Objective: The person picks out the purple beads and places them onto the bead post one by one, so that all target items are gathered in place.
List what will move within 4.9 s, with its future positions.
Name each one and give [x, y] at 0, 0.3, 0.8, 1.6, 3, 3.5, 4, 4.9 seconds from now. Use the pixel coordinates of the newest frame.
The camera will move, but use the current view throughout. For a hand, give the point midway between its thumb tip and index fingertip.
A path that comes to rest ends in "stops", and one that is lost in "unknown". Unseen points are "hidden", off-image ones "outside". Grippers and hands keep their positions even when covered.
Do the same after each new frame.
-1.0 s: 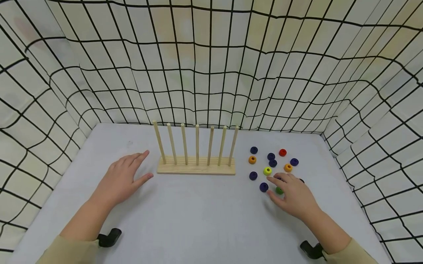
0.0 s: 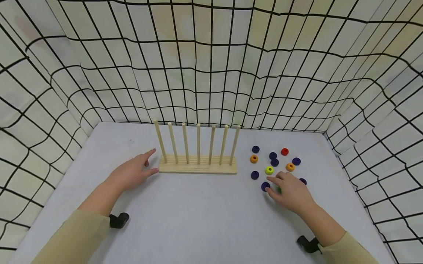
purple bead: [266, 186] [266, 186] [266, 186] [265, 187] [264, 181] [262, 178] [260, 174] [257, 164]
right hand: [258, 185] [258, 186] [257, 187] [257, 188] [255, 183] [254, 179] [251, 175] [249, 165]

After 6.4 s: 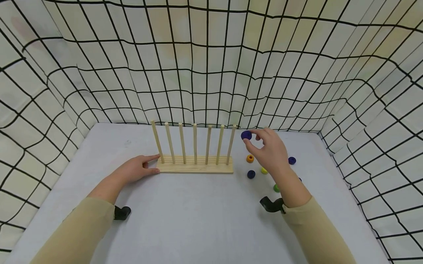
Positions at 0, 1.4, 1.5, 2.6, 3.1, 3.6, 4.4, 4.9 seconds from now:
purple bead: [246, 136] [235, 123] [235, 124] [234, 127] [227, 162] stops
right hand: [238, 137] [227, 125] [226, 125] [225, 127] [228, 127] [233, 131] [242, 143] [247, 150]

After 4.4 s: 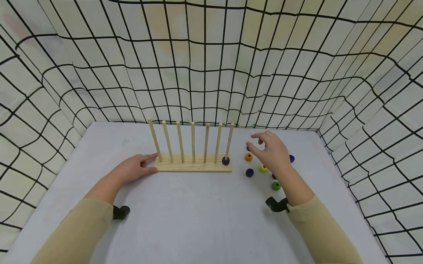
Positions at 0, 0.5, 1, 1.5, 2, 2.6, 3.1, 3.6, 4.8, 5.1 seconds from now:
purple bead: [249, 172] [249, 172] [249, 172] [249, 172] [249, 172] [249, 172] [250, 171] [251, 169] [250, 162] [249, 159]
right hand: [240, 141] [246, 149] [246, 155] [245, 164] [242, 170] [241, 174] [241, 173] [243, 171] [242, 163] [242, 161]

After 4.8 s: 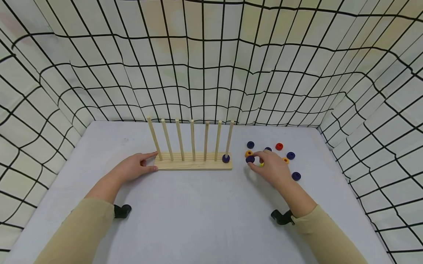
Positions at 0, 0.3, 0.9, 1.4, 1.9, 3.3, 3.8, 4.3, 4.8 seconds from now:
purple bead: [250, 159] [250, 157] [248, 153] [246, 148] [244, 142] [237, 121] [235, 121] [232, 121] [232, 123]
right hand: [243, 161] [242, 159] [240, 154] [237, 149] [236, 143] [229, 123] [227, 122] [223, 121] [223, 123]

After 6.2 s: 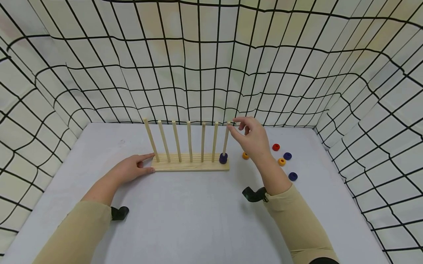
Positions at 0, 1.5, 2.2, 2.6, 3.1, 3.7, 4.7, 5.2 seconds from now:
right hand: [222, 125] [240, 138] [253, 145] [261, 152] [270, 162] [281, 171] [284, 179] [284, 179]

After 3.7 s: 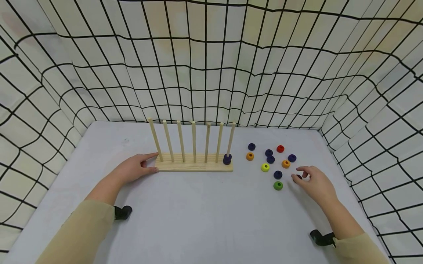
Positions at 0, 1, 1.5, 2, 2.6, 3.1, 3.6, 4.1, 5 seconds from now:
purple bead: [299, 177] [297, 179] [296, 178] [295, 176] [292, 171] [288, 166] [283, 162] [278, 157] [269, 150]
right hand: [285, 173] [289, 182] [288, 181] [286, 179] [283, 173] [280, 169] [275, 164] [269, 160] [260, 152]

